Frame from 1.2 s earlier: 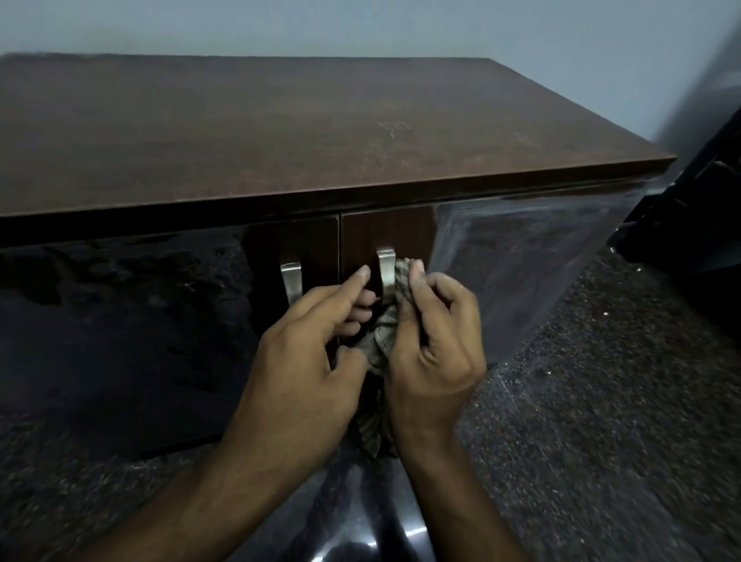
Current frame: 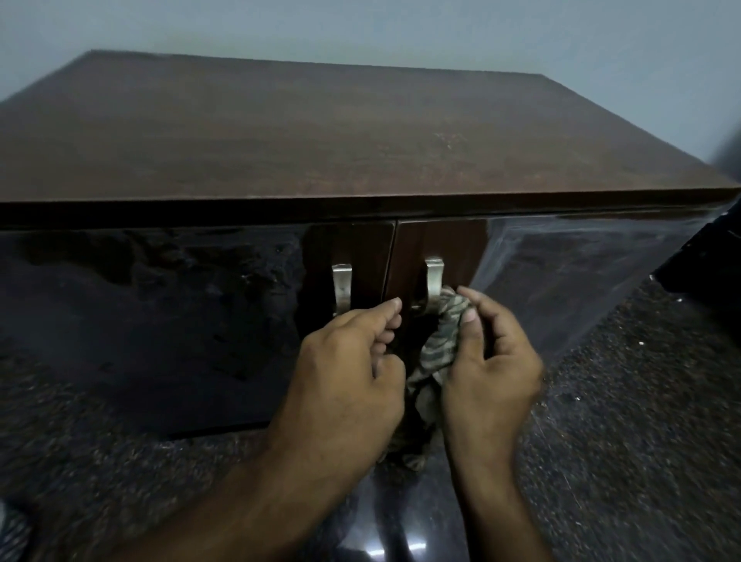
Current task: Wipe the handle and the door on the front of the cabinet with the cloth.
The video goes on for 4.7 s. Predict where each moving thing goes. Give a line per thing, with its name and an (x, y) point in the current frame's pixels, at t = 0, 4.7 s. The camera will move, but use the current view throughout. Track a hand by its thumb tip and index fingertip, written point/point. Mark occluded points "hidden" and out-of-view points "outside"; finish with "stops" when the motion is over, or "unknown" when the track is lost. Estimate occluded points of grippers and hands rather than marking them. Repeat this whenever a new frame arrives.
striped grey-green cloth: (438, 353) (384, 348)
left hand: (384, 344)/(400, 284) (345, 324)/(389, 306)
right hand: (471, 312)/(463, 291) (401, 347)/(413, 332)

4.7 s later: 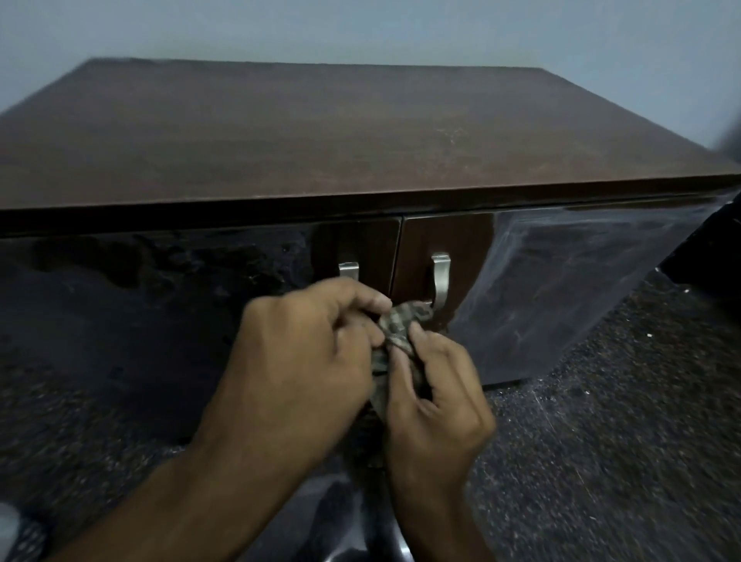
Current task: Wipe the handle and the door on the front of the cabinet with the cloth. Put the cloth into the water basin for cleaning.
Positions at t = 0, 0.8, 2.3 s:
striped grey-green cloth: (394, 345) (335, 339) (207, 502)
left hand: (354, 322)/(398, 302) (302, 317)/(325, 296) (167, 497)/(156, 499)
right hand: (410, 344)/(421, 329) (368, 311)/(377, 297) (274, 380)/(174, 436)

